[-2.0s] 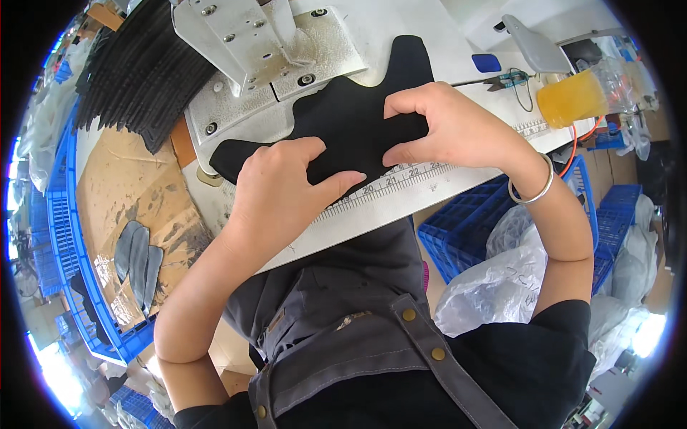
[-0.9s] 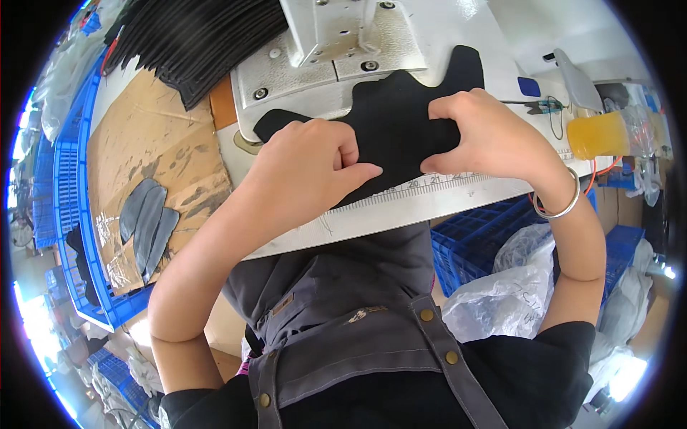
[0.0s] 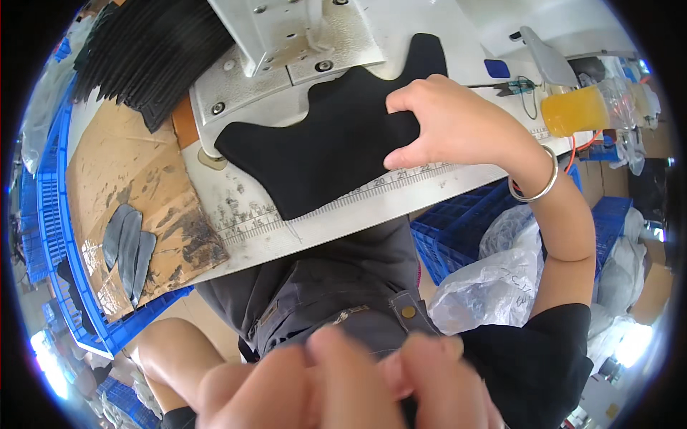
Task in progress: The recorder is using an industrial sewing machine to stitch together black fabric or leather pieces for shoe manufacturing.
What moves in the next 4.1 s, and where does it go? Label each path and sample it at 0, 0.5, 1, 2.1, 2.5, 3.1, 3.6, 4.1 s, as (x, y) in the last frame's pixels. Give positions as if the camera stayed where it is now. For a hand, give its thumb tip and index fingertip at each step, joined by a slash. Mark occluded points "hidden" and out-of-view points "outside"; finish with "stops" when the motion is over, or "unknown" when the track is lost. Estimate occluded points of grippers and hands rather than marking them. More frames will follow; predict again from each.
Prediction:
large black shoe upper panel: (338, 134) (338, 134) (338, 134) (338, 134) (338, 134) (338, 134) (338, 134) (335, 119)
left hand: (394, 294)/(432, 290) (409, 325)/(447, 334) (369, 274)/(389, 188) (388, 236)/(380, 162) (384, 236)/(385, 165) (376, 233)/(385, 163) (421, 217)/(404, 140) (425, 213)/(413, 134)
right hand: (396, 163)/(402, 116) (397, 163)/(395, 110) (400, 163)/(402, 116) (422, 131)/(446, 130) (428, 129)/(449, 131) (423, 125)/(441, 124) (421, 127)/(445, 125) (428, 124)/(448, 123)

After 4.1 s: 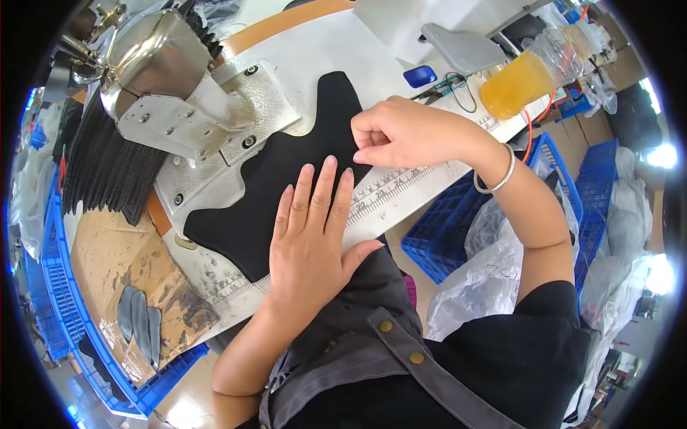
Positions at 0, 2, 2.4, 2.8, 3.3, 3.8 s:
large black shoe upper panel: (286, 174) hidden (100, 115) stops
small curved gray-black patch: (140, 323) (140, 323) (140, 323) (143, 316) (147, 303) (150, 305)
right hand: (359, 159)/(379, 152) (325, 242)/(287, 202) (327, 225)/(307, 218) (261, 274)/(242, 275) (192, 311)/(176, 306) (174, 308)/(145, 285)

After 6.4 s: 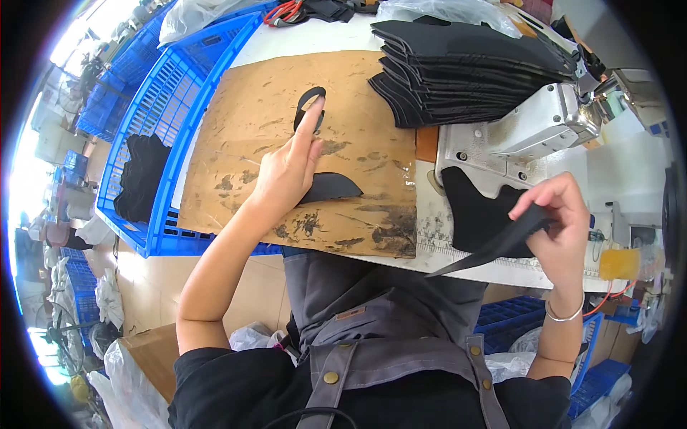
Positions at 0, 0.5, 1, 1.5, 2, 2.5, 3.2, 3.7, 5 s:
small curved gray-black patch: (326, 187) (284, 138) (241, 170) (241, 170) (241, 170) (241, 170) (241, 170) (257, 167) (272, 197)
small curved gray-black patch: (309, 106) (278, 103) (274, 117) (272, 119) (284, 123) (284, 129) (279, 131) (277, 131) (352, 141)
small curved gray-black patch: (502, 241) (532, 212) (499, 244) (374, 202) (351, 195) (340, 213) (337, 212) (338, 211) (419, 182)
left hand: (321, 146)/(314, 100) (276, 113)/(264, 93) (266, 152)/(245, 101) (245, 142)/(240, 113) (252, 153)/(246, 116) (254, 150)/(246, 117) (237, 148)/(228, 121) (264, 165)/(266, 159) (325, 207)/(329, 197)
right hand: (523, 221)/(543, 205) (541, 221)/(563, 163) (501, 223)/(497, 177) (306, 187)/(306, 136) (316, 166)/(321, 127) (314, 180)/(304, 162) (320, 189)/(308, 169) (320, 186)/(305, 168) (391, 150)/(398, 135)

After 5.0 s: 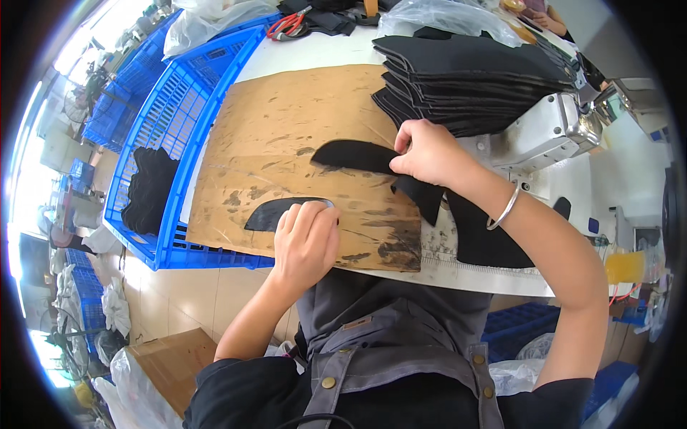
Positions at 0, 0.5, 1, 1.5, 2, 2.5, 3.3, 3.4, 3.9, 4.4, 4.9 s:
small curved gray-black patch: (279, 213) (283, 216) (293, 220) stops
small curved gray-black patch: (356, 157) (364, 152) (384, 158) stops
small curved gray-black patch: (422, 197) (442, 212) (472, 235) (500, 255) (507, 246) stops
left hand: (331, 223)/(335, 213) (338, 233)/(341, 219) (358, 226)/(346, 197) (494, 262)/(474, 252) (495, 250)/(466, 246) (492, 257)/(466, 252) (492, 256)/(470, 248) (490, 255)/(467, 245) (486, 248)/(469, 245) (490, 252)/(473, 250) (484, 249)/(470, 246)
right hand: (395, 164)/(402, 149) (389, 157)/(404, 131) (470, 218)/(460, 184) (511, 282)/(515, 253) (523, 257)/(537, 246) (522, 261)/(535, 242) (513, 263)/(533, 242) (511, 265)/(532, 242) (518, 263)/(537, 235) (517, 265)/(539, 243) (518, 261)/(539, 233)

